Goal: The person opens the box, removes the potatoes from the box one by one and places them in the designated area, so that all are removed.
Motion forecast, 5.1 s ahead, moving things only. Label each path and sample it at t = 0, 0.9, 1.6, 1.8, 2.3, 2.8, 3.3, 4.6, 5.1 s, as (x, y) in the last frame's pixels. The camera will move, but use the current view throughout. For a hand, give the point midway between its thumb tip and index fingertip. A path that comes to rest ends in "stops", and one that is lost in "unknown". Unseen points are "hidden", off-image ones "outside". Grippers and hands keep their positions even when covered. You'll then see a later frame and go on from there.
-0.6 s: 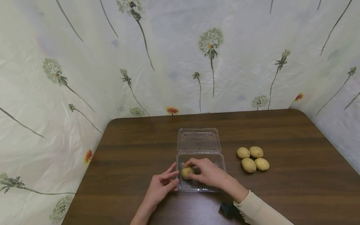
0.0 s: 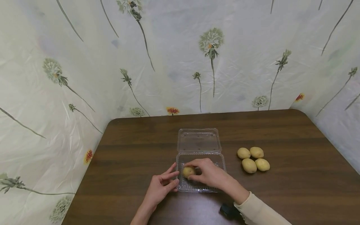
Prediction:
small yellow potato: (188, 173) (194, 171) (203, 172) (205, 173) (209, 175) (214, 175) (220, 175) (235, 177) (242, 179)
right hand: (193, 169) (200, 168) (210, 168) (211, 168) (216, 170) (222, 171) (228, 171) (242, 172) (250, 174)

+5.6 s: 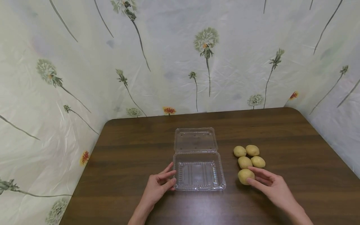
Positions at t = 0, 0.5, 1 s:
small yellow potato: (246, 177) (253, 176) (256, 177)
right hand: (253, 171) (260, 171) (261, 171)

